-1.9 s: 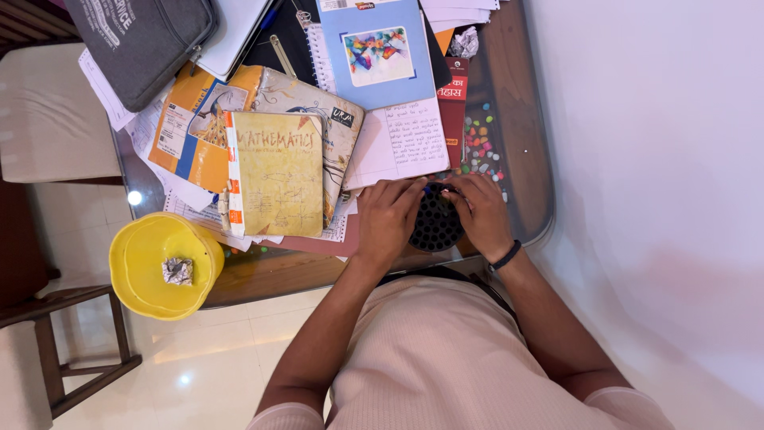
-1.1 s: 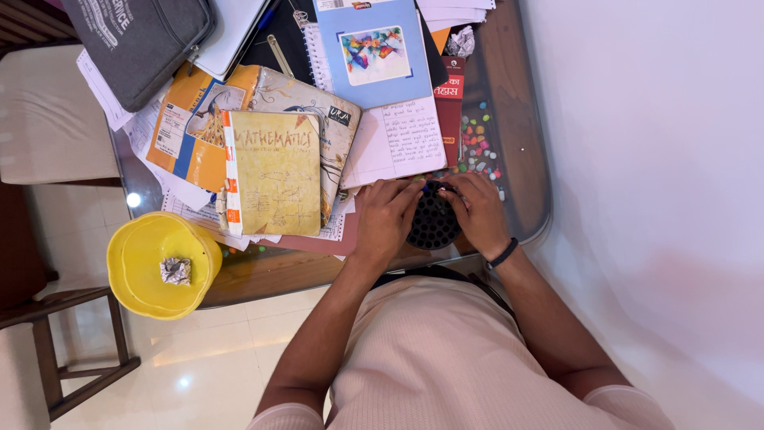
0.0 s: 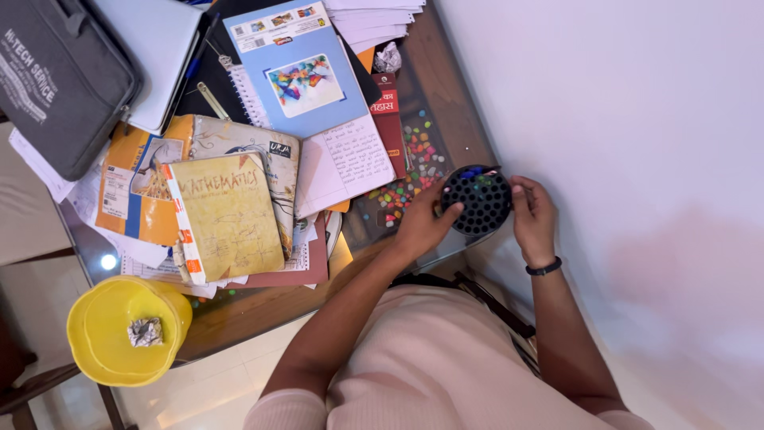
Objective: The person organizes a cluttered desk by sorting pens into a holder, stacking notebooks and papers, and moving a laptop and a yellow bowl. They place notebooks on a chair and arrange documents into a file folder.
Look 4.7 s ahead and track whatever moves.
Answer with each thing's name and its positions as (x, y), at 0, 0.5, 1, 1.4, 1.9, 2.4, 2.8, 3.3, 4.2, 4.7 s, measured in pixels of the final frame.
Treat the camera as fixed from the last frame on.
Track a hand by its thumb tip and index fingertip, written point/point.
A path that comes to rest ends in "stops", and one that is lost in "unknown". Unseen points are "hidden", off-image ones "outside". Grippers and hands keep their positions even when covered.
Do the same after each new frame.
yellow Mathematics notebook: (226, 217) (226, 217) (226, 217) (253, 218) (262, 228) (372, 254) (413, 269) (425, 241) (425, 217) (450, 219)
peacock cover notebook: (257, 149) (257, 149) (257, 149) (257, 149) (257, 149) (257, 149) (257, 149) (257, 149) (257, 149) (248, 188)
left hand: (461, 205)/(447, 176) (427, 225)/(415, 204) (257, 255)/(244, 243) (175, 246)/(146, 235) (191, 266)/(180, 244) (319, 254)/(318, 229) (371, 258)/(366, 232) (362, 244)/(364, 220) (331, 254)/(327, 233) (186, 232)/(164, 211)
right hand: (516, 188)/(512, 180) (508, 201)/(510, 192) (309, 265)/(304, 255) (268, 262)/(266, 242) (266, 265)/(265, 237) (373, 285)/(383, 253) (415, 300)/(424, 281) (419, 275)/(430, 258) (417, 269)/(430, 265) (290, 245)/(299, 226)

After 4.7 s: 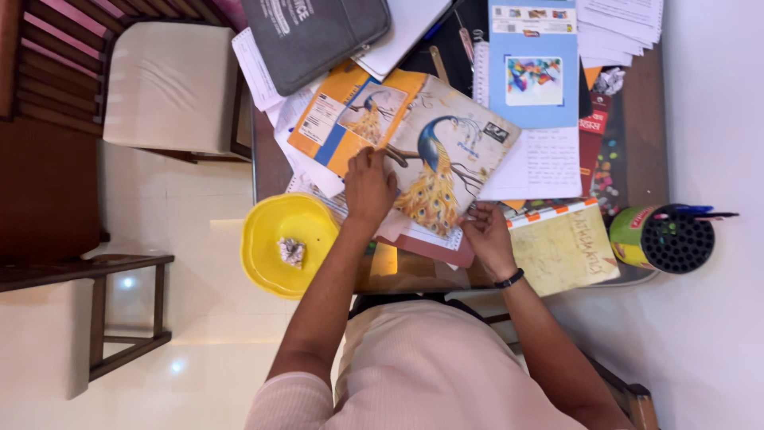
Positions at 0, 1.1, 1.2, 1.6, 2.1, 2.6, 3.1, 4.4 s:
peacock cover notebook: (439, 158) (461, 171) (468, 177) (554, 215) (580, 273) (574, 250) (552, 255) (552, 255)
pink pen: hidden hidden hidden (456, 144) (456, 144) (456, 144) (456, 144) (199, 159)
clear pen with blue cap: hidden (323, 128) (323, 128) (323, 128) (323, 128) (323, 128) (323, 128) (296, 126)
left hand: (392, 177)/(382, 152) (410, 183)/(391, 153) (417, 185)/(396, 154) (501, 234)/(491, 202) (545, 254)/(546, 232) (522, 258)/(528, 241) (373, 237)/(377, 222) (247, 205)/(247, 201)
right hand: (462, 222)/(475, 208) (481, 220)/(486, 201) (492, 228)/(495, 208) (538, 266)/(540, 251) (575, 318)/(582, 297) (552, 290)/(567, 290) (559, 274)/(588, 280) (303, 129)/(297, 124)

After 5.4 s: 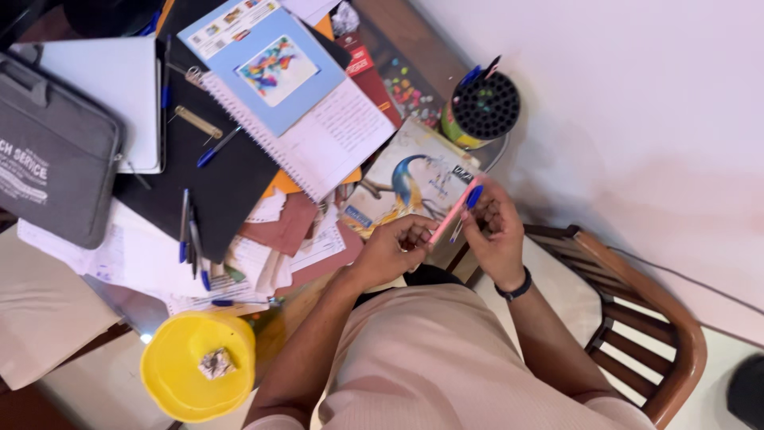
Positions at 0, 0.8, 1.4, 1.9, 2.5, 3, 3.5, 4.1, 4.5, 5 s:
pink pen: (454, 213) (479, 156) (471, 131) (465, 112) (482, 100) stops
clear pen with blue cap: (467, 211) (491, 159) (523, 113) (517, 102) (506, 111) (497, 112) stops
clear pen with blue cap: (218, 146) (218, 146) (218, 146) (218, 146) (218, 146) (218, 146) (218, 146) (206, 168) (233, 179) (553, 50)
blue capped ballpoint pen: (184, 226) (184, 226) (184, 226) (184, 226) (184, 226) (184, 226) (184, 226) (185, 198) (186, 196) (260, 159)
black pen: (192, 245) (192, 245) (192, 245) (192, 245) (192, 245) (192, 245) (192, 245) (184, 209) (210, 195) (264, 166)
black pen: (196, 239) (196, 239) (196, 239) (196, 239) (196, 239) (196, 239) hidden hidden hidden (255, 164)
blue capped ballpoint pen: (203, 272) (203, 272) (203, 272) (203, 272) (203, 272) (203, 272) hidden hidden hidden (330, 215)
left hand: (424, 252)/(435, 229) (473, 163)/(472, 155) (476, 109)/(471, 96) (470, 115)/(467, 103) (404, 186)/(400, 175) (289, 248)/(282, 236) (209, 226)/(180, 212) (215, 214)/(190, 211) (204, 208)/(188, 206) (283, 170)/(266, 162)
right hand: (463, 215)/(480, 180) (490, 164)/(494, 141) (525, 113)/(557, 82) (515, 106)/(537, 75) (505, 114)/(514, 91) (399, 166)/(399, 160) (222, 178)/(205, 166) (192, 186)/(180, 179) (223, 185)/(211, 173) (577, 43)/(607, 22)

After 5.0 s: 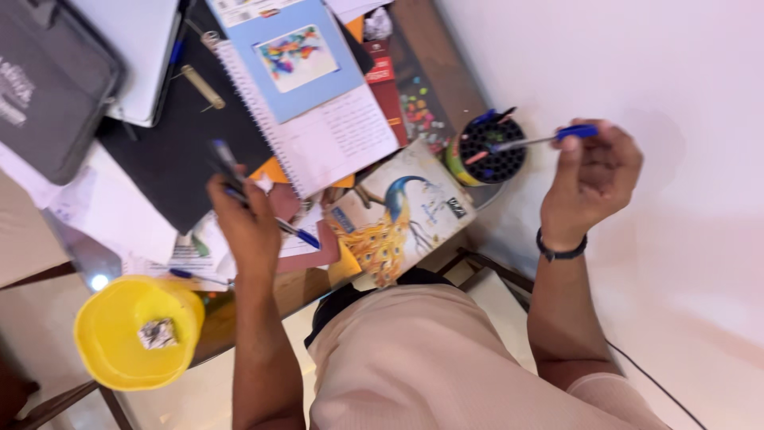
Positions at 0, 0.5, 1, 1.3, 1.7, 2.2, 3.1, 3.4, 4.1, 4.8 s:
clear pen with blue cap: (547, 139) (544, 112) (543, 111) (529, 114) (524, 115) (527, 118) (536, 124) (541, 112) stops
blue capped ballpoint pen: (229, 165) (360, 145) (365, 147) (371, 150) (372, 151) (396, 150) (405, 155) (433, 160) (494, 189) (540, 175)
black pen: (227, 177) (355, 153) (360, 156) (366, 159) (367, 160) (391, 158) (399, 161) (425, 165) (450, 180) (452, 152)
black pen: (224, 167) (354, 149) (359, 152) (365, 155) (366, 157) (390, 156) (399, 158) (425, 165) (438, 176) (434, 153)
blue capped ballpoint pen: (294, 233) (381, 235) (385, 238) (389, 241) (390, 241) (403, 243) (405, 248) (414, 249) (426, 250) (414, 235)
left hand: (252, 181)/(238, 167) (368, 171)/(359, 160) (373, 172)/(364, 162) (376, 175)/(367, 164) (377, 177)/(368, 164) (399, 177)/(391, 163) (407, 182)/(404, 170) (432, 182)/(435, 173) (450, 188)/(455, 187) (450, 167)/(443, 170)
right hand: (571, 141)/(602, 131) (557, 112)/(568, 101) (554, 111)/(562, 99) (533, 115)/(537, 107) (526, 119)/(528, 113) (526, 122)/(531, 117) (534, 126)/(541, 120) (535, 138)/(551, 127) (509, 185)/(517, 173) (543, 174)/(562, 149)

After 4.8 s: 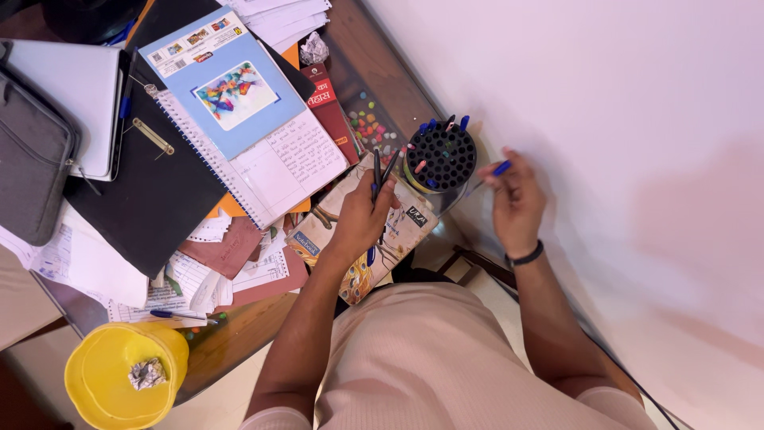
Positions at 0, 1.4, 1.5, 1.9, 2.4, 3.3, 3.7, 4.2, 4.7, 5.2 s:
blue capped ballpoint pen: (483, 180) (482, 143) (482, 143) stops
black pen: (388, 171) (392, 178) (392, 178) (391, 184) (429, 198) (450, 199) (489, 182) (474, 167) hidden hidden
black pen: (376, 171) (382, 178) (381, 178) (387, 179) (423, 194) (415, 173) (412, 166) (403, 168) (427, 202) (457, 198)
blue capped ballpoint pen: (371, 252) (372, 257) (372, 257) (373, 258) (388, 262) hidden hidden hidden (388, 262) (382, 259)
left hand: (393, 183)/(390, 185) (395, 189)/(394, 194) (394, 190)/(394, 194) (402, 194)/(400, 196) (433, 210)/(440, 189) (427, 186)/(425, 179) (427, 175)/(421, 168) (418, 179)/(414, 178) (447, 206)/(444, 215) (429, 200)/(437, 213)
right hand: (491, 177)/(504, 151) (483, 140)/(485, 133) (483, 141)/(485, 134) (473, 145)/(493, 126) (452, 188)/(464, 168) (459, 204)/(461, 191) (473, 185)/(480, 176) (453, 170)/(468, 167) (454, 204)/(446, 190) (466, 192)/(466, 186)

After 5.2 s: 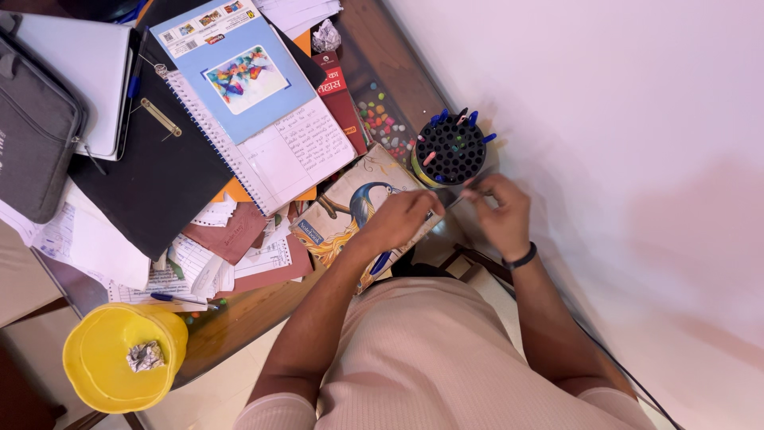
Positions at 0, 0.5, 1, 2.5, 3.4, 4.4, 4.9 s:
black pen: (460, 197) (486, 162) (476, 174) hidden hidden hidden hidden
blue capped ballpoint pen: (383, 257) (387, 254) (395, 250) (474, 172) stops
light blue notebook with colorful picture: (236, 68) (236, 68) (236, 68) (236, 68) (184, 69) (225, 118) (225, 167)
spiral notebook with handwritten page: (284, 134) (284, 134) (284, 134) (284, 134) (220, 142) (224, 120) (220, 155)
left hand: (432, 198)/(439, 212) (419, 182)/(426, 200) (416, 176)/(424, 197) (388, 178)/(404, 198) (248, 181)/(244, 175) (258, 150)/(239, 136) (227, 203)/(216, 183)
right hand: (469, 192)/(469, 185) (466, 173)/(475, 166) (463, 181)/(473, 166) (476, 180)/(496, 157) (250, 135)/(244, 94) (284, 174)/(281, 150) (339, 162)/(333, 150)

